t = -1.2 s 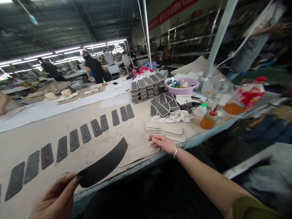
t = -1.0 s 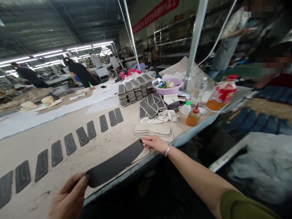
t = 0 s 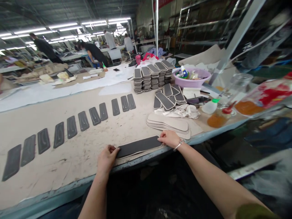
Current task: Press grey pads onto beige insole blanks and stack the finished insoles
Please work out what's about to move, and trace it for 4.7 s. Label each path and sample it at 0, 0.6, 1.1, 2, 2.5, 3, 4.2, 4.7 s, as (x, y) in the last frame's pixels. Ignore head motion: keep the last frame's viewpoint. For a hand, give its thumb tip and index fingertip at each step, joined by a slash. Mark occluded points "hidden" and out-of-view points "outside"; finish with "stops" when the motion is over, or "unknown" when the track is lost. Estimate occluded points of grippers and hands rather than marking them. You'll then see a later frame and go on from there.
grey pad: (139, 146) (142, 146) (140, 147) (141, 146) (141, 145) (140, 145) (143, 146) (166, 95)
beige insole blank: (140, 153) (140, 153) (140, 153) (140, 153) (140, 153) (140, 153) (141, 152) (164, 97)
left hand: (119, 147)/(115, 150) (119, 148)/(117, 151) (120, 148)/(117, 151) (120, 150)/(117, 148) (120, 150)/(120, 148) (126, 148)/(124, 141) (123, 155)/(120, 143) (120, 150)/(116, 141)
right hand: (159, 139)/(161, 141) (159, 139)/(161, 140) (159, 138)/(161, 139) (157, 133)/(159, 131) (130, 161)/(133, 143) (151, 154)/(153, 137) (150, 146)/(152, 142) (170, 102)/(175, 100)

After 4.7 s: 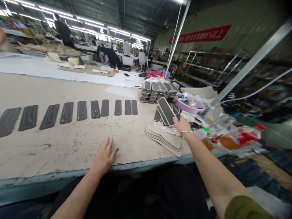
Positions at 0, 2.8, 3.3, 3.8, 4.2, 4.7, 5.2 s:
grey pad: hidden hidden hidden (125, 157) (132, 153) stops
beige insole blank: (164, 135) (130, 155) (145, 150) (132, 158) stops
right hand: (173, 119)/(176, 118) (139, 162)/(137, 151) (149, 150)/(144, 151) (152, 147)/(149, 142) (152, 143)/(152, 139) (151, 143)/(151, 142) (151, 144)/(151, 142)

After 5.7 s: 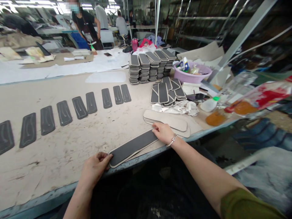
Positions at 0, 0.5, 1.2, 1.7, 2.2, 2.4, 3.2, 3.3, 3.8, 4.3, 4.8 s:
grey pad: (133, 147) (132, 147) (132, 148) (132, 146) (132, 147) (132, 148) (136, 146) (137, 145) (140, 144) (141, 145) (144, 142)
beige insole blank: (135, 152) (135, 152) (135, 152) (135, 152) (135, 152) (135, 152) (137, 152) (138, 151) (148, 151) stops
left hand: (112, 155)/(108, 161) (112, 154)/(108, 160) (113, 155)/(109, 160) (111, 155)/(108, 160) (124, 166)/(126, 157) (123, 165)/(127, 157) (124, 164)/(127, 157) (124, 163)/(127, 157) (125, 164)/(128, 156) (122, 162)/(123, 155) (139, 165)/(129, 148)
right hand: (153, 130)/(152, 127) (153, 130)/(154, 125) (132, 170)/(131, 145) (146, 153)/(147, 135) (146, 151)/(147, 135) (143, 145)/(143, 138) (149, 143)/(149, 129) (152, 142)/(151, 128) (133, 169)/(133, 147) (157, 150)/(158, 131) (157, 149)/(157, 131)

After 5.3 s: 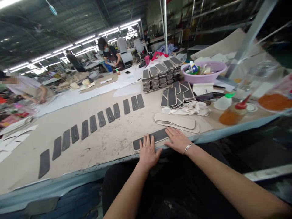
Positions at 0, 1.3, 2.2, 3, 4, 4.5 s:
grey pad: (153, 138) (153, 156) (158, 167) (147, 161) (181, 88) (179, 89)
beige insole blank: (154, 141) (149, 163) (155, 173) (146, 162) (180, 89) (179, 91)
left hand: (161, 149)/(153, 136) (135, 151)/(139, 150) (151, 167)/(152, 158) (128, 154)/(132, 150) (133, 127)/(134, 127) (127, 126)/(127, 126)
right hand: (165, 143)/(165, 130) (167, 174)/(164, 168) (147, 156)/(147, 157) (153, 176)/(152, 173) (174, 89)/(181, 80) (141, 108)/(141, 108)

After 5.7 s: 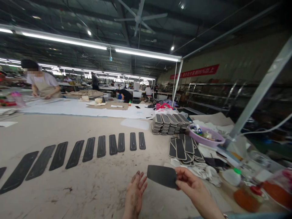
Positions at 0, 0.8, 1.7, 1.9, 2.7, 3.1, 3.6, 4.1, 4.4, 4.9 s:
grey pad: (162, 176) (162, 176) (134, 167) (132, 166) (129, 176) (151, 189) (151, 189) (151, 197) stops
beige insole blank: (187, 181) (187, 181) (184, 176) (183, 172) (182, 196) (153, 206) stops
left hand: (138, 176)/(139, 174) (138, 177)/(135, 176) (121, 171)/(119, 169) (118, 173)/(117, 170) (114, 181)/(118, 175) (128, 183)/(126, 178) (135, 184)/(131, 181) (134, 187)/(132, 189) (133, 189)/(132, 191) (133, 190)/(131, 192)
right hand: (176, 181)/(174, 173) (197, 183)/(189, 176) (192, 189)/(190, 170) (193, 183)/(192, 168) (178, 192)/(177, 169) (170, 201)/(166, 192) (178, 194)/(180, 202) (179, 201)/(182, 199) stops

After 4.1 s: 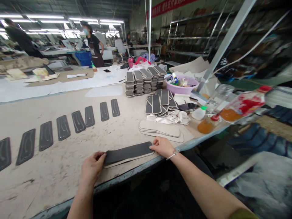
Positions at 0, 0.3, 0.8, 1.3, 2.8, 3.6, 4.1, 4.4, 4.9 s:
left hand: (105, 154)/(105, 155) (105, 156)/(105, 157) (104, 157)/(105, 158) (105, 158)/(104, 159) (106, 162)/(103, 159) (105, 163)/(105, 159) (103, 165)/(104, 160) (99, 165)/(101, 161) (143, 162)/(137, 148)
right hand: (151, 148)/(154, 145) (150, 148)/(154, 147) (150, 148)/(154, 147) (151, 148)/(152, 146) (150, 148)/(151, 145) (127, 162)/(128, 145) (131, 172)/(132, 150) (141, 167)/(144, 147) (144, 164)/(144, 147)

